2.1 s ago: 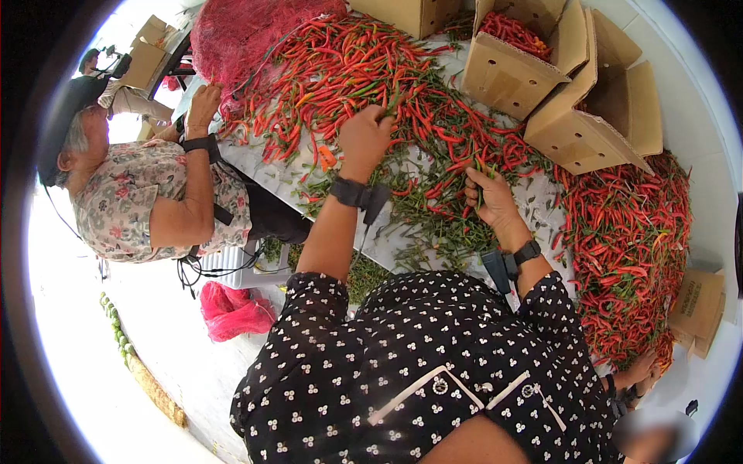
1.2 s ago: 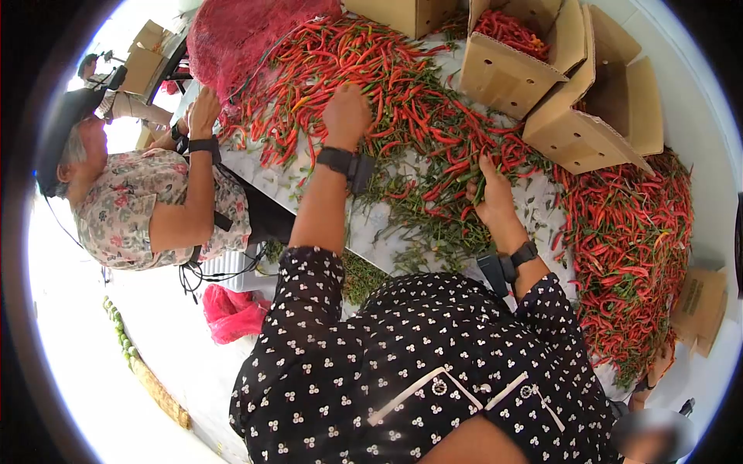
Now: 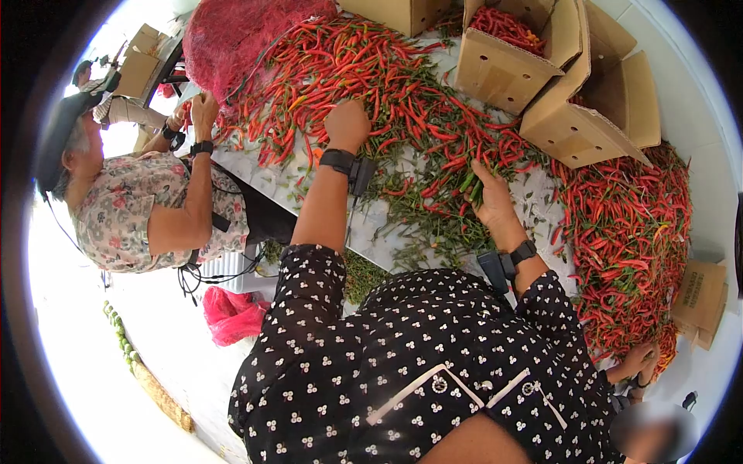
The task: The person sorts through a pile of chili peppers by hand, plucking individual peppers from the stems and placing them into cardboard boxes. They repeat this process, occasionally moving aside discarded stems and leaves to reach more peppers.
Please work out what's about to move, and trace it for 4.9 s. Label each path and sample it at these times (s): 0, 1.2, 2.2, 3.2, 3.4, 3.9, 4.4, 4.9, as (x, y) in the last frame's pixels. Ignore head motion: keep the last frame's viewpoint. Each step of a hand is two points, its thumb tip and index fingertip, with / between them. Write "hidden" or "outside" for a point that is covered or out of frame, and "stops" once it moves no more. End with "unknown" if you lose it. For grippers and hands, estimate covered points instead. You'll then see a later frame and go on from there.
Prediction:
bunch of green chili peppers: (471, 186) (476, 182) (445, 147) hidden hidden hidden hidden hidden
left hand: (364, 110)/(357, 111) (438, 183)/(436, 172) (416, 174)/(406, 170) (411, 185)/(405, 177) (419, 186)/(415, 178) (461, 200)/(455, 189) (469, 195)/(464, 209) (467, 212)/(457, 202)
right hand: (478, 159)/(475, 162) (466, 158)/(468, 160) (443, 126)/(438, 132) (519, 177)/(514, 175) (512, 208)/(512, 207) (496, 205)/(503, 197) (489, 215)/(489, 210) (500, 206)/(495, 207)

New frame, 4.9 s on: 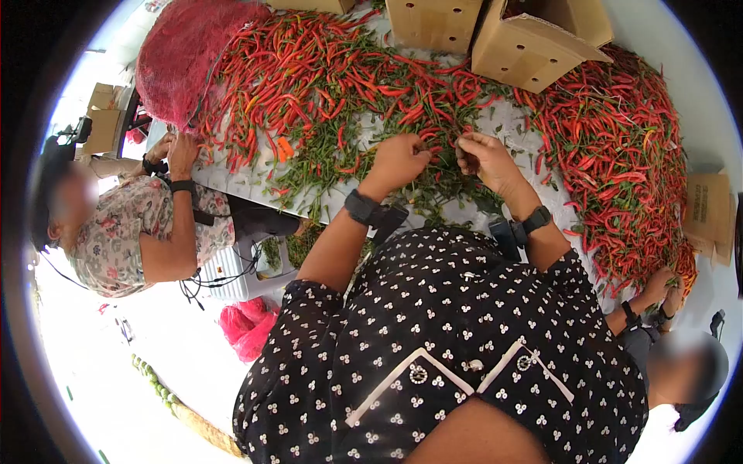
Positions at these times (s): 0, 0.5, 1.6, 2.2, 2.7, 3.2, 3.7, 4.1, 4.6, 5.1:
bunch of red chili peppers: (463, 154) (439, 141) (459, 153) (434, 168) (451, 173) (464, 158) (449, 135) (479, 151) (467, 143) (458, 138)
left hand: (432, 155)/(420, 149) (427, 145)/(428, 150) (416, 188)/(419, 177) (419, 149)/(412, 152) (419, 143)/(411, 135) (416, 152)/(405, 152) (413, 146)/(406, 145) (422, 161)/(424, 152) (421, 161)/(422, 154) (418, 146)/(414, 140)
right hand: (463, 139)/(459, 142) (434, 144)/(434, 139) (457, 133)/(453, 138) (429, 159)/(428, 158) (430, 155)/(431, 158) (450, 143)/(449, 144) (432, 143)/(437, 140) (477, 128)/(472, 133) (451, 144)/(451, 144) (440, 145)/(441, 139)

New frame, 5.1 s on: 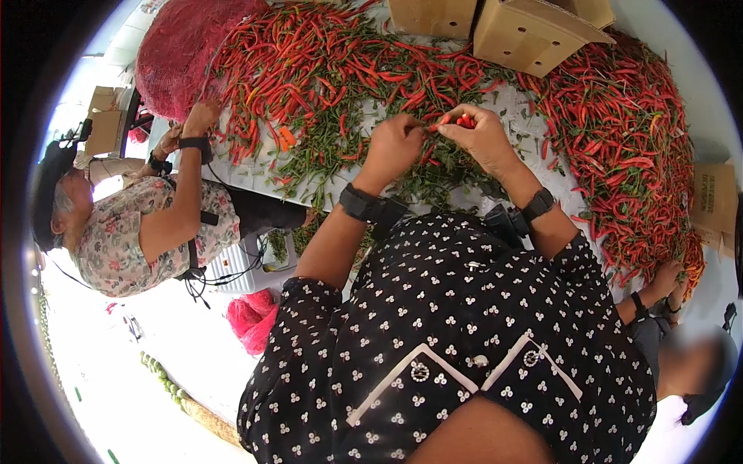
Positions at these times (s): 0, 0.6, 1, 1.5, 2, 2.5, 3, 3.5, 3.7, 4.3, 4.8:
bunch of red chili peppers: (461, 121) outside hidden hidden hidden hidden hidden hidden hidden hidden hidden
bunch of red chili peppers: hidden hidden (448, 131) (454, 135) (502, 142) (470, 128) (483, 139) (470, 134) (468, 128) (482, 124) (479, 144)
left hand: (421, 130)/(417, 124) (400, 113)/(409, 114) (405, 116)/(416, 116) (425, 133)/(423, 126) (458, 150)/(446, 144) (445, 147)/(439, 148) (407, 140)/(397, 133) (431, 147)/(427, 141) (437, 149)/(435, 145) (436, 164)/(441, 156) (429, 166)/(435, 160)
right hand: (443, 128)/(444, 122) outside (426, 142)/(427, 136) (434, 143)/(437, 148) (497, 121)/(491, 128) (456, 132)/(454, 130) (476, 121)/(474, 128) (451, 137)/(452, 135) (447, 134)/(448, 134) (482, 109)/(481, 118) (473, 126)/(468, 129)

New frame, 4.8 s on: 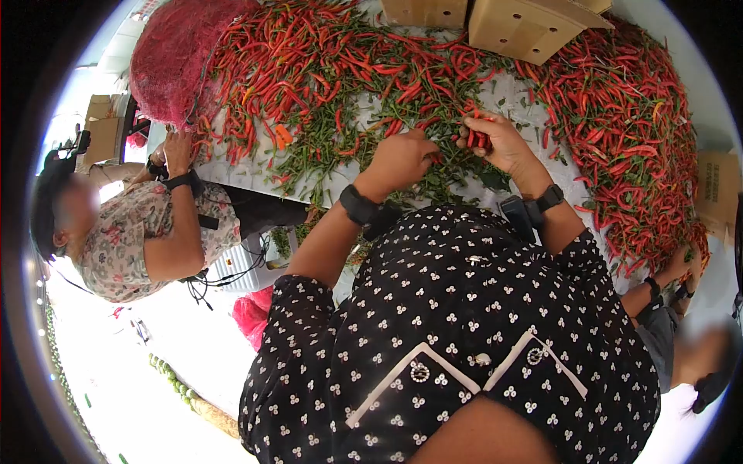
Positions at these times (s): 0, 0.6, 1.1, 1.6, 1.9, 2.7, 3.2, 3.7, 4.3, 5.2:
bunch of red chili peppers: (477, 135) (472, 165) (467, 121) (464, 126) (474, 129) (461, 124) (485, 133) (475, 129) (500, 123) (471, 148)
left hand: (427, 159)/(433, 152) (424, 129)/(418, 122) (439, 135)/(433, 136) (437, 122)/(441, 129) (407, 148)/(409, 150) (441, 142)/(436, 142) (427, 128)/(419, 119) (448, 148)/(448, 139) (449, 131)/(441, 122) (450, 133)/(446, 134)
right hand: (470, 117)/(466, 120) (465, 177)/(461, 175) (448, 126)/(447, 124) (450, 133)/(444, 130) (458, 132)/(448, 129) (445, 130)/(445, 123) (476, 122)/(475, 120) (458, 128)/(458, 125) (497, 103)/(495, 111) (458, 149)/(453, 146)

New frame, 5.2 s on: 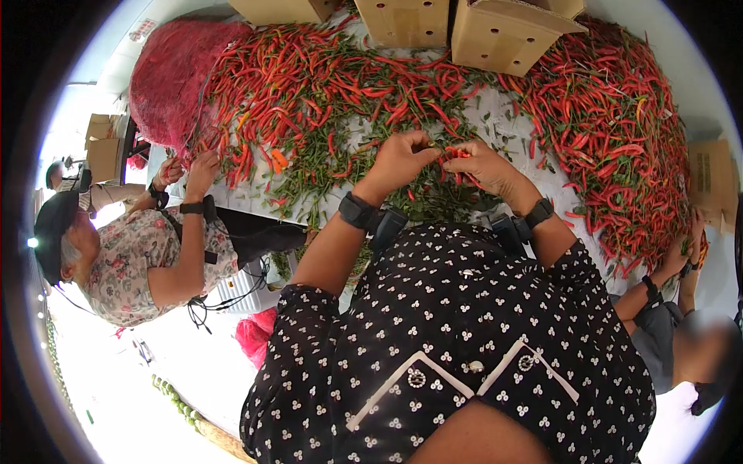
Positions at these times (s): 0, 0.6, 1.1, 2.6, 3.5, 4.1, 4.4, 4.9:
bunch of red chili peppers: (459, 165) (485, 151) (476, 156) hidden hidden hidden hidden hidden
small bunch of red chili peppers: hidden hidden hidden hidden hidden (452, 151) (465, 159) (478, 148)
left hand: (437, 152)/(434, 152) (417, 175)/(420, 167) (425, 157)/(425, 147) (435, 161)/(436, 147) (432, 138)/(436, 129) (434, 131)/(432, 135) (415, 136)/(414, 128) (436, 142)/(435, 130)
right hand: (446, 167)/(442, 164) (483, 131)/(472, 135) (471, 135)/(466, 139) (447, 152)/(447, 152) (486, 83)/(483, 73) (444, 145)/(440, 140) (453, 154)/(448, 154) (477, 143)/(466, 137)

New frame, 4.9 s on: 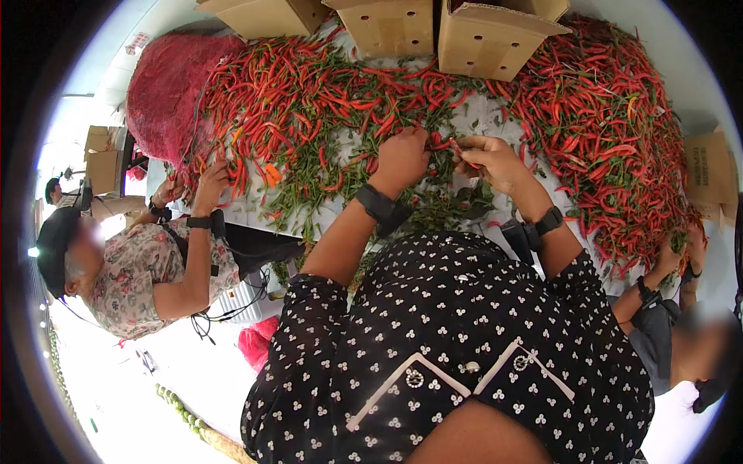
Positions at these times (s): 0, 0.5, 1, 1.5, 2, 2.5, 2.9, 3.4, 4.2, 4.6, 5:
small bunch of red and orange chili peppers: hidden hidden hidden (439, 171) (460, 154) (436, 152) (449, 137) (463, 151) (462, 114) (462, 134) (523, 188)
left hand: (425, 152)/(424, 140) (418, 152)/(413, 145) (424, 159)/(419, 149) (425, 167)/(421, 171) (429, 150)/(422, 141) (424, 159)/(423, 152) (423, 170)/(421, 169) (412, 145)/(416, 138) (419, 159)/(424, 160) (397, 137)/(405, 148) (405, 132)/(413, 147)
right hand: (464, 153)/(454, 147) outside (433, 142)/(433, 141) (438, 179)/(438, 172) (454, 140)/(449, 145) (434, 148)/(431, 148) (447, 138)/(446, 140) (456, 140)/(452, 143) (461, 114)/(454, 118) (462, 130)/(456, 137) (519, 174)/(512, 180)

